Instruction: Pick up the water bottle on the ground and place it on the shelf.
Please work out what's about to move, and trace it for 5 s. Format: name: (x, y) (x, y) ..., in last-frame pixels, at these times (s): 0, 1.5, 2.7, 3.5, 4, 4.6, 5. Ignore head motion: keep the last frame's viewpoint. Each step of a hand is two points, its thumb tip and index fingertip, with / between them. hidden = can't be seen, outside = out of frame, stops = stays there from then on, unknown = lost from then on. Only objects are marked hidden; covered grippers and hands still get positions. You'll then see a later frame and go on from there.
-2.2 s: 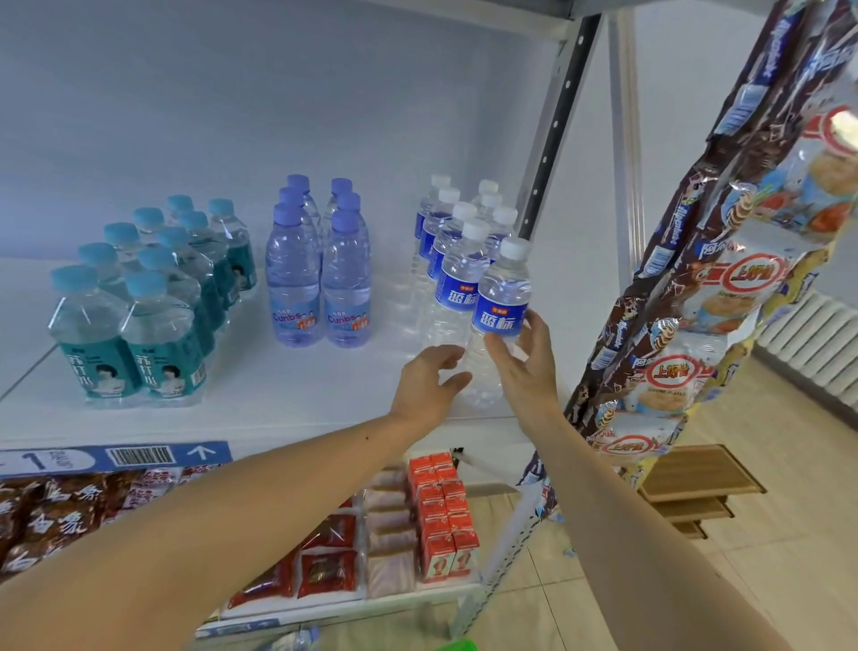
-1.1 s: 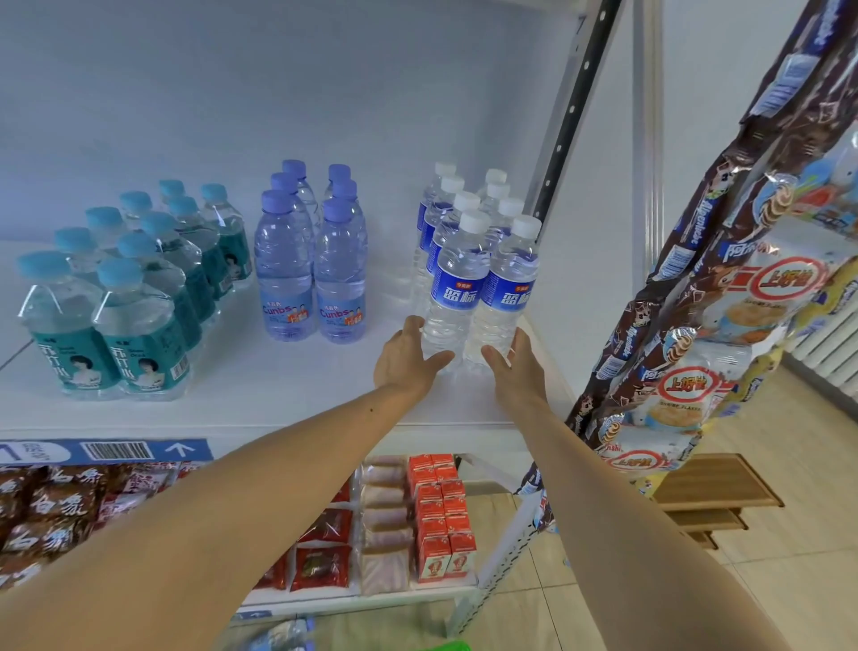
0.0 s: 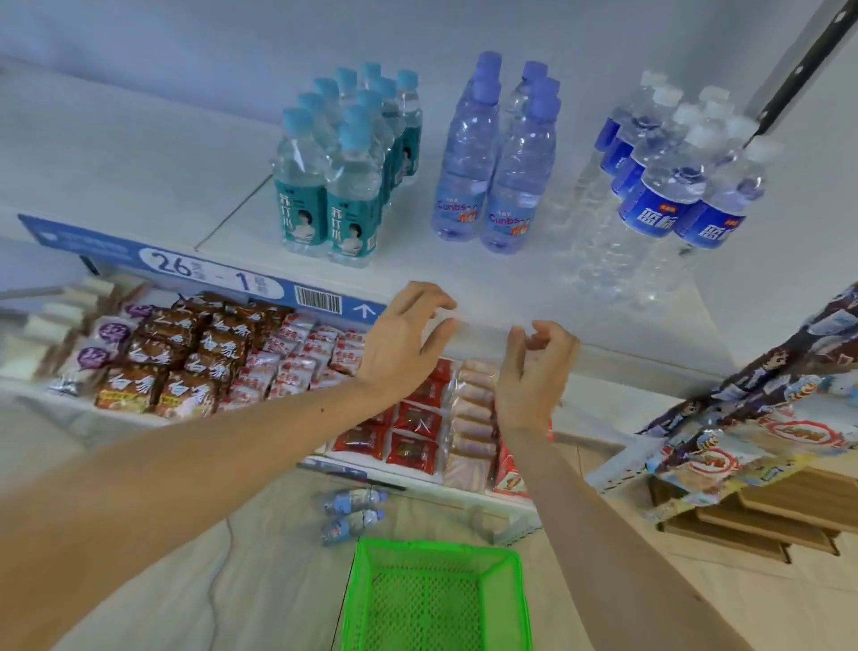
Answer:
purple-capped water bottle with light blue label: (351, 525) (340, 531) (287, 507) (395, 336) (453, 194) (455, 193) (462, 191)
left hand: (448, 320)/(451, 307) (294, 550)/(291, 549) (289, 499)/(290, 498) (406, 327)/(384, 311) (447, 211)/(437, 211) (448, 213)/(452, 186) (443, 234)/(437, 223)
right hand: (521, 329)/(533, 326) (326, 522)/(338, 533) (288, 551)/(301, 519) (419, 394)/(433, 315) (447, 272)/(471, 220) (448, 261)/(471, 213) (439, 271)/(467, 237)

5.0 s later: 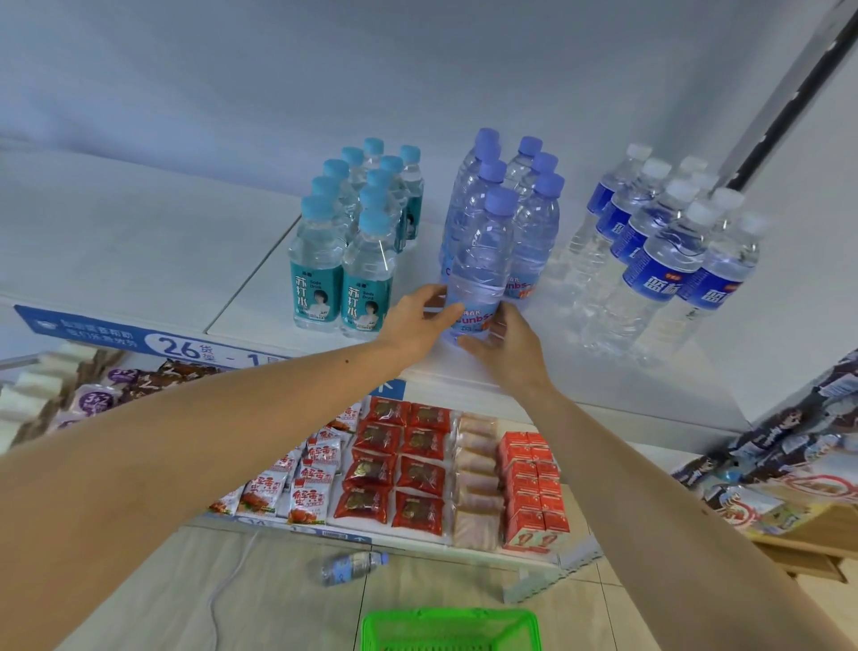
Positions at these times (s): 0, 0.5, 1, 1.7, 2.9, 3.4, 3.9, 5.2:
purple-capped water bottle with light blue label: (353, 566) (353, 566) (353, 566) (353, 566) (346, 570) (336, 581) (301, 604) (501, 350)
left hand: (460, 303)/(451, 290) (453, 302)/(447, 288) (451, 308)/(451, 293) (325, 482)/(333, 475) (315, 587)/(313, 585) (314, 598)/(302, 580) outside/(278, 639) (461, 444)/(463, 397)
right hand: (457, 338)/(481, 302) (459, 328)/(483, 302) (456, 330)/(485, 306) (386, 503)/(398, 474) (339, 562)/(347, 571) (333, 573)/(333, 578) (278, 610)/(305, 603) (471, 359)/(506, 330)

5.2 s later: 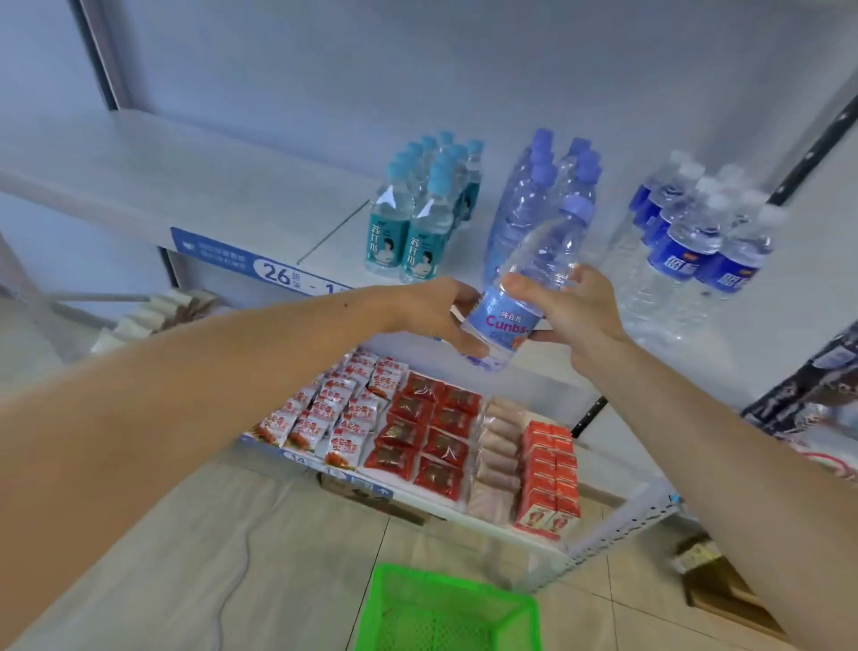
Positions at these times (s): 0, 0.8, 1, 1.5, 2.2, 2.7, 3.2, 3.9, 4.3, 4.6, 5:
purple-capped water bottle with light blue label: (527, 283) (576, 239) (571, 234) (574, 239) (568, 237) (567, 236) (568, 236) (569, 241) (569, 241) (569, 241) (564, 249)
left hand: (486, 352)/(493, 324) (516, 295)/(478, 259) (514, 291)/(485, 260) (516, 288)/(490, 259) (512, 286)/(493, 259) (512, 286)/(492, 257) (514, 289)/(489, 255) (511, 291)/(478, 254) (521, 287)/(488, 248) (539, 207)/(495, 153) (541, 193)/(527, 158)
right hand: (501, 279)/(533, 270) (551, 254)/(594, 241) (548, 250)/(592, 235) (531, 299)/(568, 286) (530, 295)/(567, 280) (530, 293)/(567, 277) (530, 294)/(566, 279) (534, 304)/(578, 286) (546, 299)/(591, 279) (576, 217)/(629, 189) (569, 206)/(595, 195)

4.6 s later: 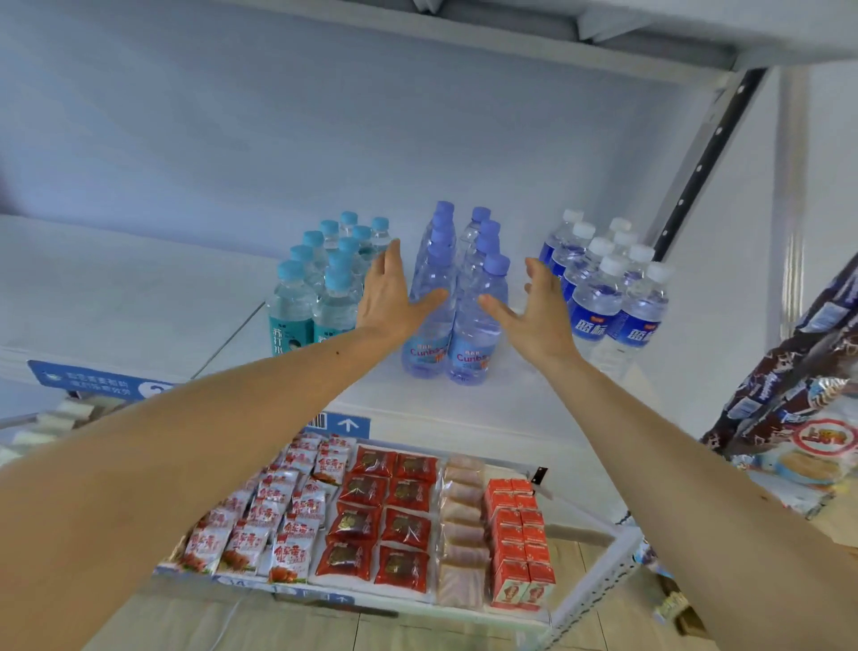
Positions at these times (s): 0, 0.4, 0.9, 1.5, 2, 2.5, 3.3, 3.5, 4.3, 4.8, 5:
purple-capped water bottle with light blue label: (430, 315) (429, 317) (422, 358) stops
left hand: (443, 290)/(391, 239) (444, 272)/(425, 239) (451, 239)/(420, 229) (452, 216)/(443, 218) (447, 220)/(442, 220) (475, 192)/(464, 182) (634, 270)/(616, 253) (628, 270)/(614, 252) (609, 221)/(596, 233) (602, 250)/(591, 236) (608, 244)/(598, 238)
right hand: (481, 296)/(527, 261) (474, 281)/(497, 267) (500, 222)/(514, 235) (475, 222)/(491, 235) (471, 221)/(486, 231) (508, 187)/(523, 208) (640, 266)/(657, 265) (646, 271)/(657, 264) (644, 238)/(667, 246) (631, 252)/(647, 253) (631, 247)/(646, 254)

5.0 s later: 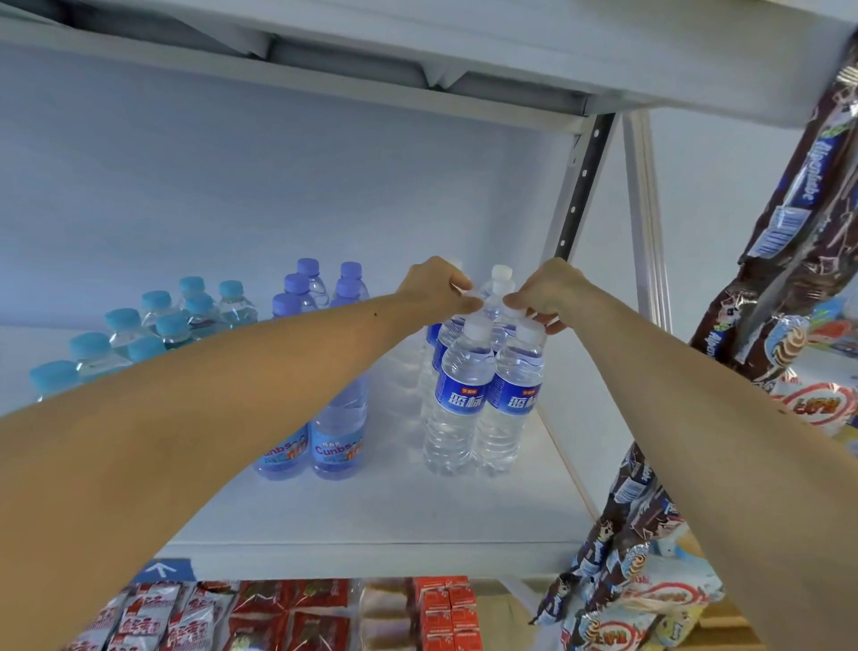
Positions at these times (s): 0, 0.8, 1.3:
left hand: (478, 301)/(469, 293) (458, 279)/(458, 272) (450, 282)/(444, 282)
right hand: (504, 302)/(523, 306) (496, 286)/(515, 281) (499, 269)/(517, 280)

